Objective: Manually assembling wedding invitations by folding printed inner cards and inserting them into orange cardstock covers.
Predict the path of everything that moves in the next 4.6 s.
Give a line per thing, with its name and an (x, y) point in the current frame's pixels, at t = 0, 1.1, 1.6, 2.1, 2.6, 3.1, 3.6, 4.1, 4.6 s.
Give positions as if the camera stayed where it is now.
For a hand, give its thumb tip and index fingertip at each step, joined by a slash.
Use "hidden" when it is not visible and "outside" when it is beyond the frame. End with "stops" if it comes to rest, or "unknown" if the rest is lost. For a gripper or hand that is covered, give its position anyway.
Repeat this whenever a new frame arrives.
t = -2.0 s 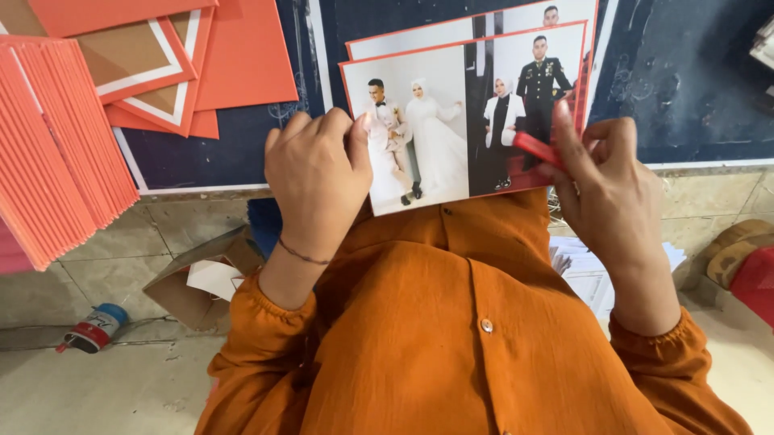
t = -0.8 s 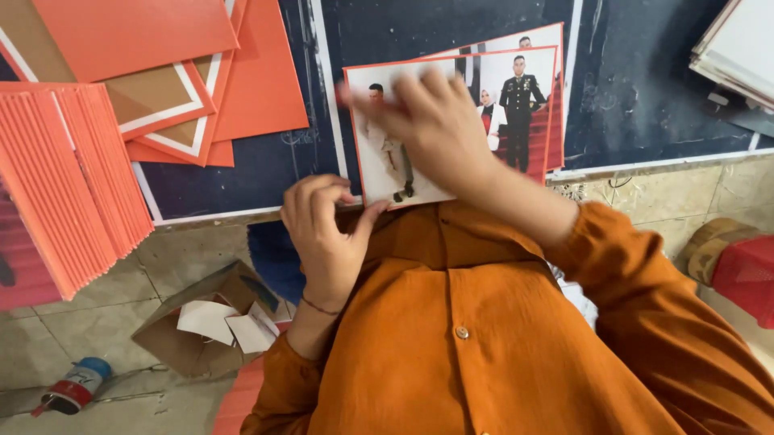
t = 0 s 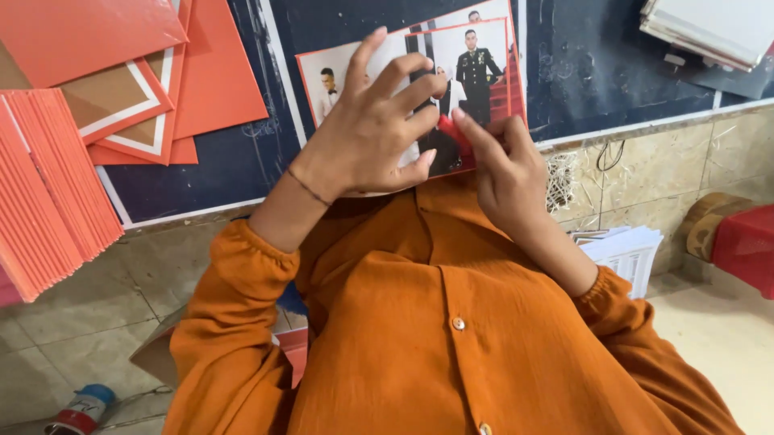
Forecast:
red plastic hand tool: (452, 128) (435, 105) (536, 43) (320, 81) (400, 46) (586, 112) (434, 139) (452, 151) (689, 29)
wedding invitation with orange backing: (435, 109) (384, 109) (416, 93) (423, 77) (416, 75) (413, 88) (532, 18) stops
orange cover with brown inner panel: hidden hidden hidden hidden hidden hidden outside outside (420, 112)
left hand: (434, 150)/(422, 114) (331, 178)/(325, 175) (332, 170)/(309, 148) (346, 168)/(309, 146) (357, 159)/(317, 134) (349, 168)/(314, 156) outside outside (382, 69)/(376, 24)
right hand: (489, 143)/(463, 113) (425, 157)/(453, 68) (526, 90)/(574, 23) (372, 121)/(344, 83) (431, 90)/(411, 46) (602, 139)/(597, 108) (433, 156)/(425, 131) (449, 159)/(444, 151) (671, 25)/(698, 14)

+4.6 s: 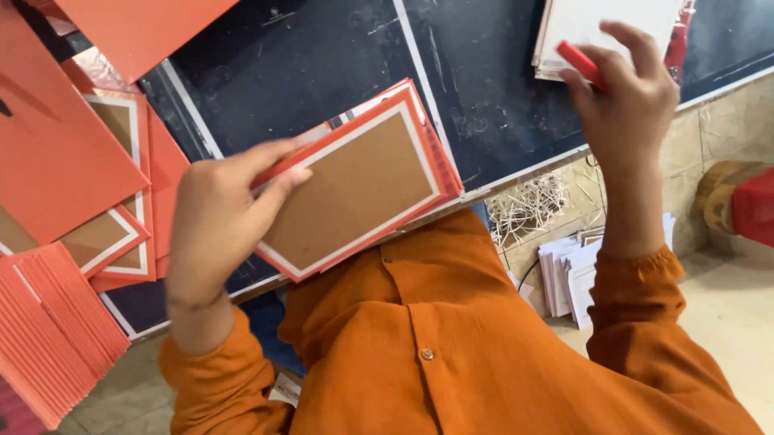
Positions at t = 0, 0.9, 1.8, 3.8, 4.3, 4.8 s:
red plastic hand tool: (580, 64) (594, 57) (586, 63) (612, 167) (381, 253) (416, 191)
orange cover with brown inner panel: (357, 187) (350, 185) (326, 176) stops
folded wedding photo card: hidden (593, 34) (606, 13) (575, 44) (384, 91) (411, 130)
left hand: (302, 173)/(289, 138) (337, 175)/(338, 149) (558, 16)/(542, 49) (566, 65)/(542, 115) (382, 180)/(379, 213) (384, 246)/(384, 216)
right hand: (564, 64)/(584, 51) (598, 72)/(596, 25) (588, 66)/(584, 54) (653, 145)/(601, 111) (393, 217)/(403, 219) (368, 245)/(385, 238)

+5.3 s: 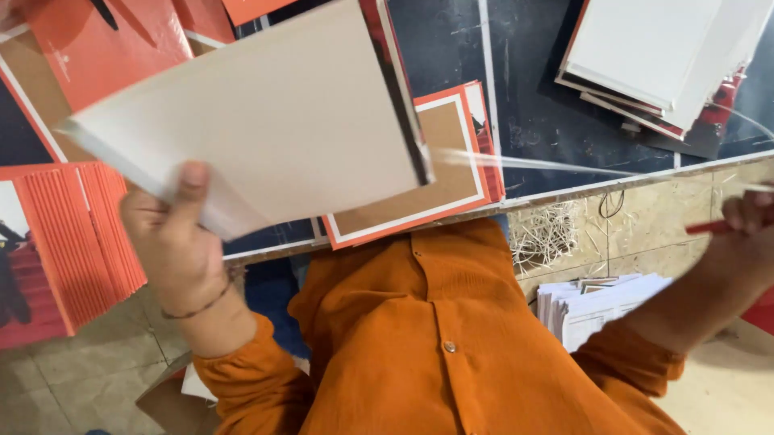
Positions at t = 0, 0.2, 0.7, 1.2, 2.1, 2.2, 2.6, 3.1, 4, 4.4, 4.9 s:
red plastic hand tool: (714, 226) (716, 276) (627, 184) (691, 166) (564, 197) (568, 180) (490, 126) (472, 128) (476, 127) (479, 127) (469, 134)
folded wedding photo card: (266, 121) (216, 116) (359, 127) (545, 92) (409, 214) (409, 203) (394, 159) (394, 153) (395, 152) (391, 154) (393, 159)
white tape backing strips: (556, 167) (633, 149) hidden hidden hidden hidden hidden hidden hidden hidden hidden
left hand: (205, 167)/(206, 184) (160, 174)/(168, 186) (391, 201)/(377, 164) (406, 208)/(384, 171) (325, 216)/(327, 200) (324, 212)/(303, 195) (311, 178)/(303, 191) (312, 168)/(300, 180) (309, 155)/(307, 166) (304, 151)/(303, 167) (315, 160)/(303, 167)
right hand: (773, 200)/(771, 195) (750, 239)/(754, 247) (579, 194)/(587, 178) (619, 149)/(629, 169) (505, 194)/(508, 189) (503, 172)/(510, 161) (464, 120)/(476, 91) (463, 120)/(466, 91) (461, 116)/(467, 94) (460, 116)/(465, 97) (459, 122)/(464, 102)

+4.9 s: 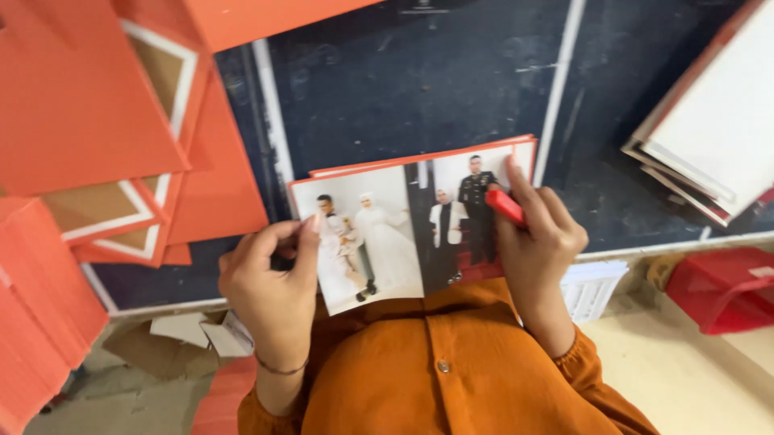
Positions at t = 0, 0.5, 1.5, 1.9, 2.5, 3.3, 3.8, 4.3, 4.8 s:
red plastic hand tool: (505, 205) (502, 203) (571, 239) (554, 235) (542, 228) (534, 223) (490, 228) (448, 223) (279, 183)
folded wedding photo card: (414, 230) (418, 233) (415, 248) (417, 249) (418, 243) (416, 249) (421, 254) (408, 261) (414, 273)
left hand: (318, 219)/(302, 228) (326, 219)/(307, 231) (314, 215)/(296, 239) (315, 211)/(297, 237) (313, 209)/(296, 233) (328, 233)/(295, 241) (330, 235)/(288, 239) (361, 315)/(349, 291) (348, 315)/(332, 306)
right hand: (495, 183)/(509, 168) (501, 185)/(510, 166) (506, 251)/(512, 239) (498, 259)/(506, 258) (493, 254)/(503, 262) (498, 237)/(547, 257) (516, 242)/(496, 224) (473, 249)/(450, 226) (329, 181)/(273, 180)

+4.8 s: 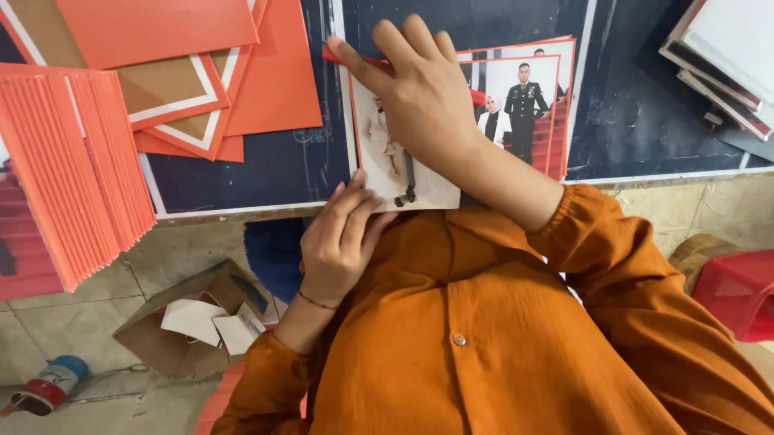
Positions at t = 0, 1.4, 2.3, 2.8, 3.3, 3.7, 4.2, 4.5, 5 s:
red plastic hand tool: (339, 56) (578, 139) (562, 161) (615, 113) (476, 147) (693, 96) outside outside (736, 188)
orange cover with brown inner panel: (508, 59) (474, 191) (470, 190) (448, 46) (480, 39) stops
folded wedding photo card: (472, 127) (518, 134) (521, 116) (597, 132) (598, 76) stops
orange cover with brown inner panel: hidden hidden hidden hidden hidden (571, 90) (538, 123) (480, 120) (480, 120)
left hand: (394, 211)/(379, 199) (396, 194)/(369, 169) (391, 188)/(361, 169) (475, 184)/(428, 139) unknown
right hand: (384, 61)/(334, 48) (597, 171)/(619, 144) (557, 188)/(550, 169) (618, 129)/(572, 103) (487, 154)/(483, 138) (674, 106)/(667, 95) outside outside outside

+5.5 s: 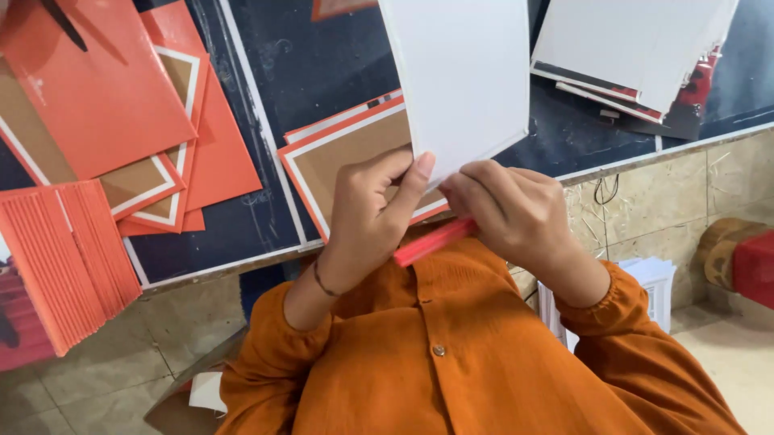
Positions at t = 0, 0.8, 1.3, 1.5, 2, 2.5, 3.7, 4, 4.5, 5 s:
red plastic hand tool: (435, 242) (395, 260) (521, 166) (686, 158) (676, 209) (687, 194) (576, 144) (477, 151) (459, 147) (459, 146)
folded wedding photo card: (462, 79) (444, 137) (435, 217) (333, 207) (161, 157) (274, 179) (391, 134) (366, 112) stops
white tape backing strips: hidden hidden (430, 195) (553, 133) hidden hidden hidden hidden hidden hidden
left hand: (426, 160)/(421, 200) (374, 213)/(412, 230) (402, 226)/(400, 225) (290, 208)/(290, 194) (106, 207)/(78, 204) (294, 242)/(247, 227) (286, 204)/(322, 211) (303, 197)/(298, 217) (308, 194)/(296, 209) (306, 191)/(297, 205)
right hand: (456, 185)/(451, 181) (400, 214)/(400, 214) (464, 218)/(467, 219) (632, 148)/(638, 160) (646, 216)/(649, 219) (654, 224)/(639, 228) (522, 151)/(529, 148) (465, 139)/(471, 102) (471, 138)/(454, 106) (472, 136)/(454, 105)

